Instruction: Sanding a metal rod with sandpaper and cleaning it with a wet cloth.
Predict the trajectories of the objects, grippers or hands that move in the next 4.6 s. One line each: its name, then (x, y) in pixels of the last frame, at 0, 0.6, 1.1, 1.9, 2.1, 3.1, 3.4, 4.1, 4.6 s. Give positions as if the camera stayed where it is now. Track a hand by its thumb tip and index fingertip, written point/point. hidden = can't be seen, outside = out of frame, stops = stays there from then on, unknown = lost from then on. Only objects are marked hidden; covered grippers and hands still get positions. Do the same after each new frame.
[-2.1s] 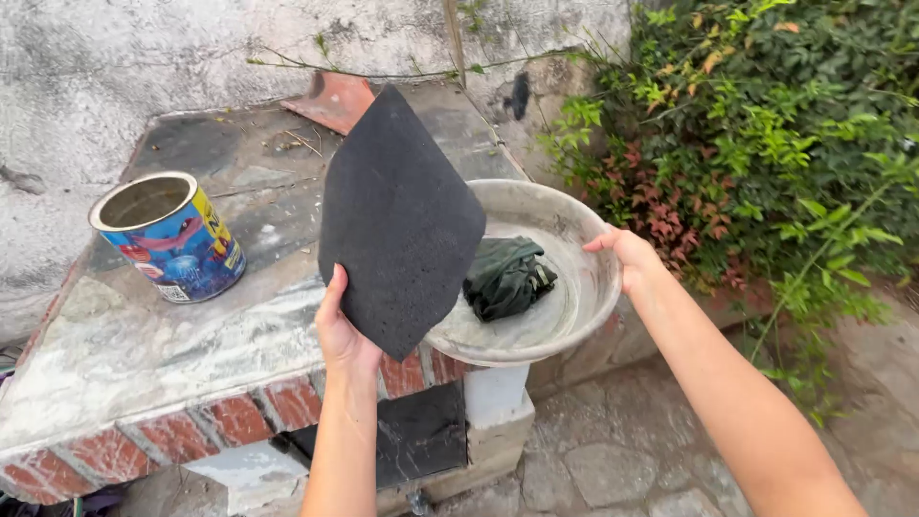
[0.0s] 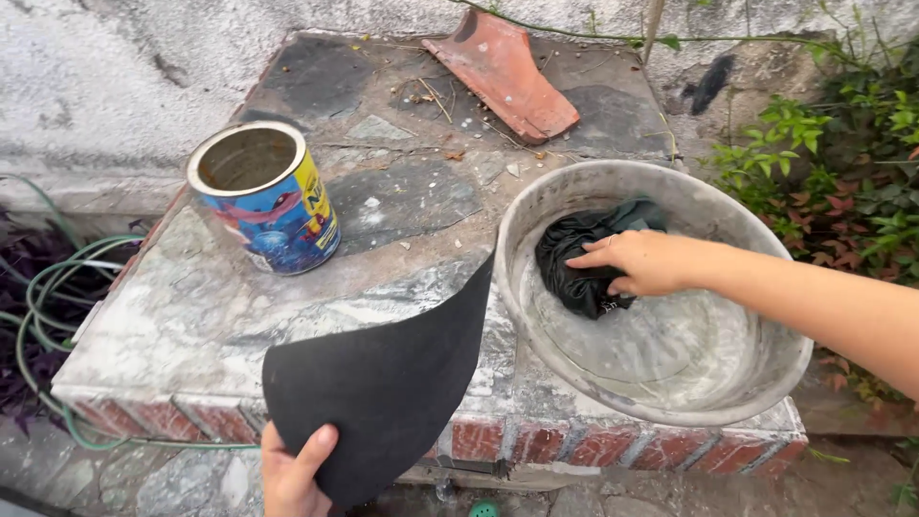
black sandpaper sheet: (381, 395) (419, 352) outside outside outside outside outside outside outside
left hand: (331, 427)/(320, 398) (398, 378)/(370, 401) outside outside outside outside outside outside outside
right hand: (614, 288)/(574, 264) (503, 190)/(615, 232) outside/(571, 467) outside outside outside outside outside outside

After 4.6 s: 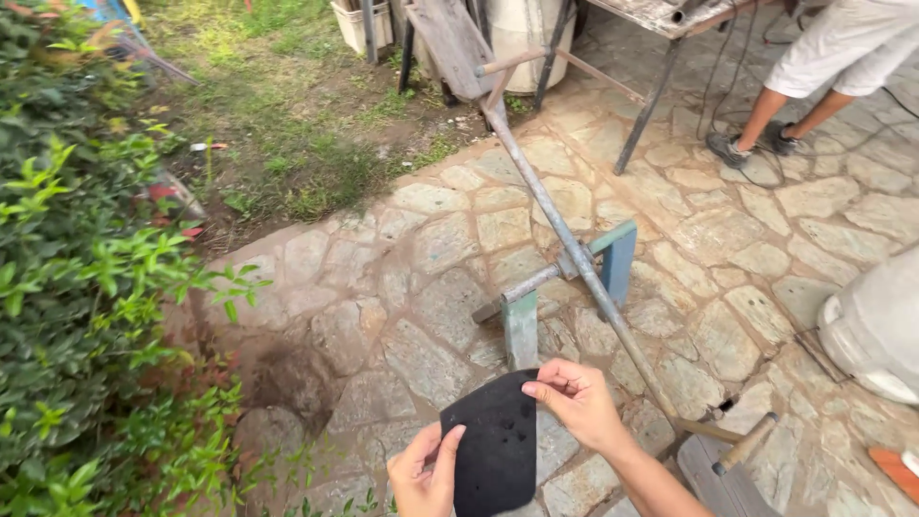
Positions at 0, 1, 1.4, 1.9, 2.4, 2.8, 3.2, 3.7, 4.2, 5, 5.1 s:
black sandpaper sheet: (491, 445) (488, 391) (486, 386) (517, 415) (534, 432) (530, 438) (503, 422) (486, 410) (508, 383) (502, 388) (521, 396)
left hand: (457, 430)/(456, 432) (455, 408)/(445, 412) (441, 396)/(429, 406) (476, 423)/(458, 461) (501, 441)/(494, 449) (494, 443)/(489, 446) (474, 436)/(462, 473) (448, 427)/(433, 425) (518, 396)/(452, 366) (496, 402)/(474, 400) (520, 407)/(489, 413)
right hand: (525, 388)/(537, 394) (571, 404)/(568, 396) (583, 408)/(576, 402) (575, 416)/(570, 392) (579, 401)/(570, 383) (578, 405)/(576, 407) (550, 429)/(565, 421) (552, 427)/(546, 411) (576, 385)/(565, 373) (568, 406)/(555, 382) (580, 392)/(558, 365)

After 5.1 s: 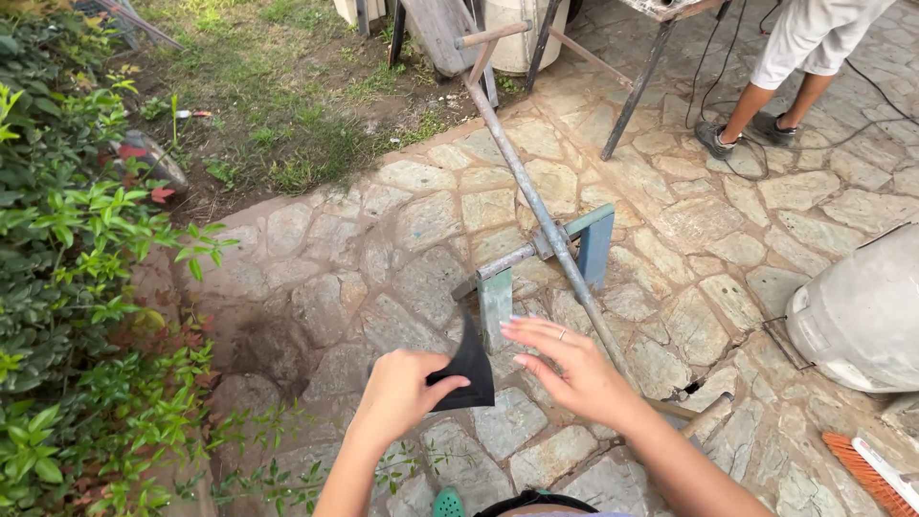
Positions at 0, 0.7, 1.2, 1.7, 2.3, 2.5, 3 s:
black sandpaper sheet: (467, 371) (488, 441) (511, 413) (512, 427) (525, 369) (512, 379) (511, 364)
left hand: (465, 381)/(434, 385) (504, 377)/(456, 390) (502, 376)/(472, 383) (498, 381)/(470, 379) (488, 360)/(468, 356) (452, 351)/(439, 340) (433, 352)/(417, 345)
right hand: (516, 365)/(497, 339) (494, 368)/(511, 379) (495, 364)/(502, 374) (486, 356)/(506, 365) (485, 312)/(497, 321) (496, 299)/(510, 310) (507, 264)/(500, 262)

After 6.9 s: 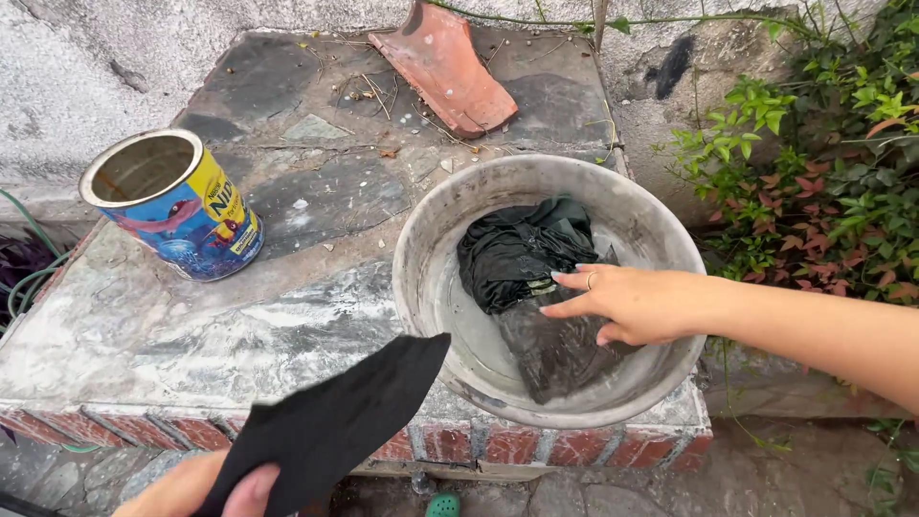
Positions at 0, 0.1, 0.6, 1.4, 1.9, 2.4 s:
black sandpaper sheet: hidden (345, 371) (521, 257) (543, 343) (564, 351) (544, 346)
torn black sandpaper piece: (560, 349) (563, 343) (562, 284) (562, 284) hidden hidden
dark green cloth: (523, 251) (523, 251) (523, 251) (537, 237) (509, 246) (503, 242)
right hand: (595, 346)/(549, 320) (608, 359)/(548, 328) (610, 263)/(572, 254) (557, 351)/(549, 319) (540, 250)/(519, 236) (571, 367)/(549, 311)

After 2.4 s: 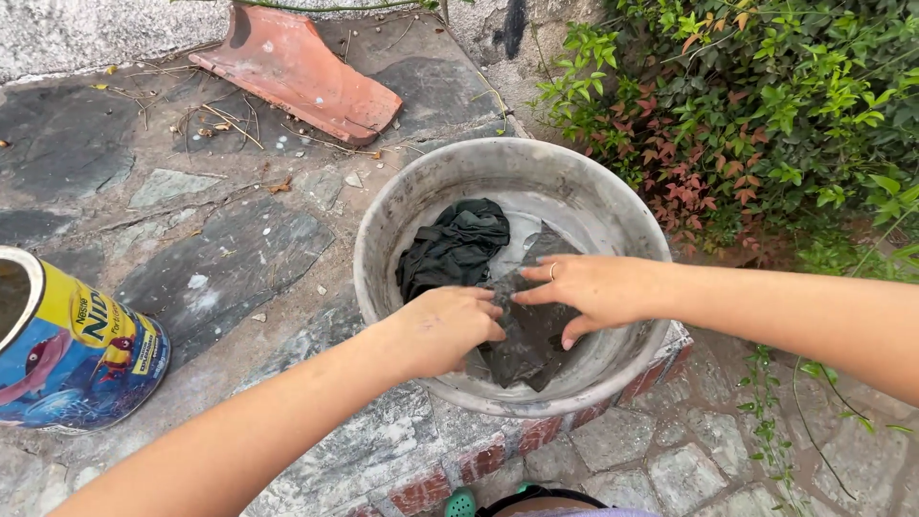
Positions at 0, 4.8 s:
black sandpaper sheet: (528, 333) outside
right hand: (566, 345)/(524, 299) outside

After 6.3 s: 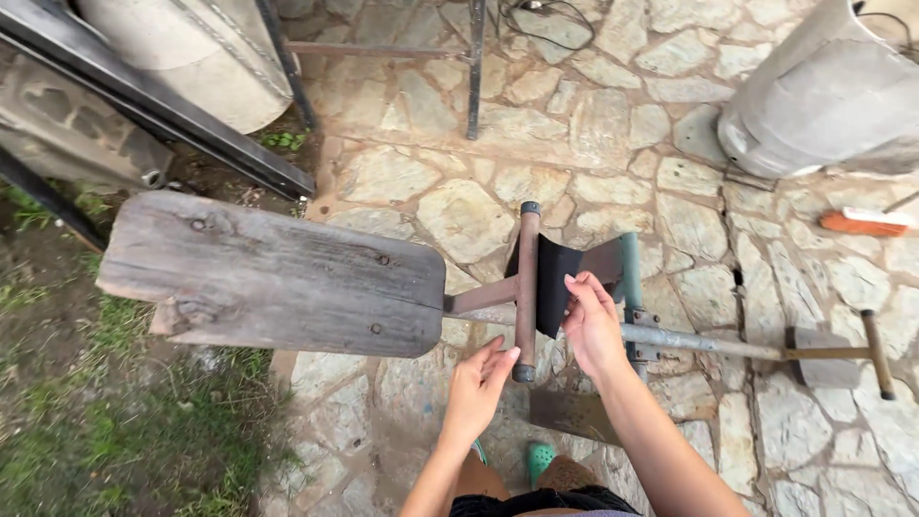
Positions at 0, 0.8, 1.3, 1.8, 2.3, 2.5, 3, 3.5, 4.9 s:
black sandpaper sheet: (549, 280) (515, 301) (510, 260) (504, 271) (495, 301) (496, 274) (582, 248) (517, 290) (524, 211)
left hand: (515, 356)/(507, 339) (546, 375)/(527, 358) (542, 369)/(518, 337) (543, 390)/(523, 373) (532, 374)/(513, 368) (524, 369)/(504, 361) (546, 362)/(522, 361) (547, 351)/(530, 347) (535, 361)/(527, 360)
right hand: (574, 277)/(578, 288) (516, 255)/(525, 272) (520, 230)/(536, 228) (506, 247)/(544, 222) (483, 265)/(516, 221) (484, 259)/(518, 217) (551, 275)/(560, 254) (562, 301)/(516, 290) (552, 262)/(516, 239)

